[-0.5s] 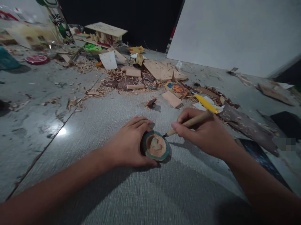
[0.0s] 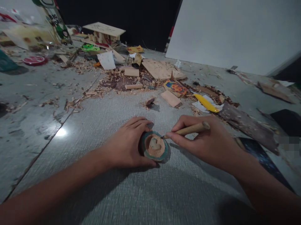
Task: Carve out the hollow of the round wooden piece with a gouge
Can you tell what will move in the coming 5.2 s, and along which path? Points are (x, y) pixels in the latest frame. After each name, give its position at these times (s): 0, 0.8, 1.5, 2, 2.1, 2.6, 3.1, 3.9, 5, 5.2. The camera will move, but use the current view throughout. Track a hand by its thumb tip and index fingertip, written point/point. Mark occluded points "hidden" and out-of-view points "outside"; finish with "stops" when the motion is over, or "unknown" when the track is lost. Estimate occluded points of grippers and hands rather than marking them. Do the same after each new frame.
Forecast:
wooden-handled gouge: (186, 131) (180, 123) (186, 128) (185, 127) (185, 127) (186, 125) (185, 123) (175, 121) (172, 124) (175, 121)
right hand: (167, 134)/(175, 139) (165, 125)/(175, 129) (173, 123)/(180, 139) (171, 124)/(179, 138) (172, 120)/(177, 134) (187, 108)/(179, 129) (215, 81)/(195, 129) (186, 100)/(185, 119) (185, 92)/(179, 125) (186, 98)/(185, 117)

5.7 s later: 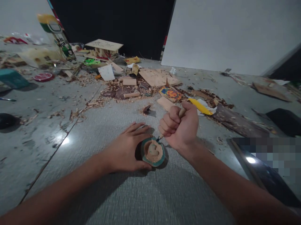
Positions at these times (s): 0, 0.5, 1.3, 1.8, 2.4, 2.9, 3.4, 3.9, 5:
round wooden piece with teal rim: (153, 153) (154, 153) (153, 152) (153, 155) (153, 154) (153, 156) (153, 156) (153, 156) (149, 146)
wooden-handled gouge: (171, 124) (162, 138) (165, 126) (165, 129) (163, 125) (166, 125) (158, 136) (163, 127) hidden
left hand: (153, 174)/(154, 136) (153, 172)/(155, 137) (154, 173)/(156, 136) (151, 175)/(155, 137) (152, 176)/(159, 139) (152, 178)/(157, 138) (152, 174)/(156, 140) (153, 177)/(156, 141) (143, 164)/(156, 141)
right hand: (180, 103)/(182, 122) (165, 118)/(168, 144) (171, 108)/(174, 121) (170, 103)/(176, 127) (167, 101)/(171, 120) (172, 102)/(175, 121) (159, 110)/(167, 137) (166, 109)/(172, 121) (145, 203)/(160, 188)

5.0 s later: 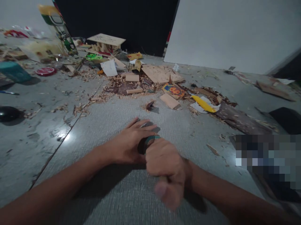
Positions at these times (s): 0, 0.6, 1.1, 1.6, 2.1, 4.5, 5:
round wooden piece with teal rim: (152, 142) (156, 152) (156, 154) (155, 147) (156, 151) (155, 147) (155, 150)
wooden-handled gouge: hidden (177, 131) (172, 132) (160, 173) (176, 133) hidden (174, 133)
left hand: (146, 158)/(159, 137) (154, 169)/(158, 134) (154, 172)/(157, 138) (149, 158)/(156, 133) (160, 174)/(154, 131) (148, 146)/(153, 139) (155, 170)/(157, 135)
right hand: (152, 193)/(164, 180) (184, 110)/(191, 134) (181, 114)/(187, 137) (151, 205)/(166, 196) (186, 111)/(192, 137) (129, 194)/(141, 195) (186, 109)/(191, 132)

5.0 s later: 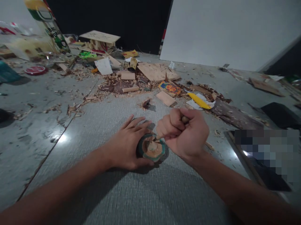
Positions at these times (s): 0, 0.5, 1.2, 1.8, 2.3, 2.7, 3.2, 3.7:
round wooden piece with teal rim: (152, 148) (146, 143) (153, 148) (155, 151) (154, 152) (153, 146) (155, 149) (154, 150)
left hand: (153, 167)/(154, 133) (148, 160)/(154, 136) (157, 171)/(153, 128) (158, 174)/(156, 135) (157, 172)/(160, 137) (153, 164)/(156, 134) (159, 171)/(155, 133) (158, 169)/(157, 133)
right hand: (181, 105)/(186, 128) (140, 174)/(157, 173) (181, 108)/(187, 128) (168, 111)/(182, 126) (163, 133)/(181, 150) (161, 197)/(176, 192) (175, 112)/(187, 130) (180, 146)/(180, 168)

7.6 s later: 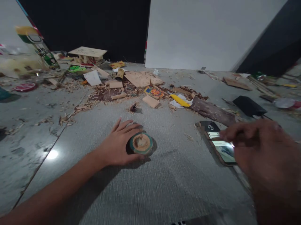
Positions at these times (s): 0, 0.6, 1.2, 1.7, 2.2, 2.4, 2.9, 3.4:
round wooden piece with teal rim: (141, 143) (140, 144) (139, 144) (139, 143) (137, 145) (138, 144) (134, 142) (134, 142)
wooden-handled gouge: hidden (153, 124) (147, 131) (142, 136) (130, 130) (131, 129) (152, 115) (137, 124)
left hand: (143, 160)/(144, 132) (141, 160)/(145, 133) (142, 160)/(142, 132) (143, 159)/(141, 137) (142, 159)/(142, 128) (142, 160)/(142, 129) (111, 116)/(130, 106) (100, 97)/(128, 95)
right hand: (244, 120)/(246, 137) (151, 105)/(163, 120) (146, 116)/(161, 128) (138, 123)/(157, 134) (119, 114)/(129, 121) (120, 115)/(129, 120) (135, 92)/(143, 104) (121, 128)/(135, 126)

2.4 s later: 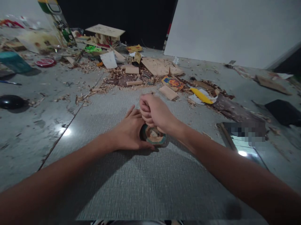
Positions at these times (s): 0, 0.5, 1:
wooden-handled gouge: (149, 118) (179, 105) (156, 113)
left hand: (156, 152)/(158, 120) (137, 98)/(152, 92) (121, 77)/(150, 80)
right hand: (139, 100)/(149, 108) (164, 75)/(172, 90) (139, 115)/(153, 115)

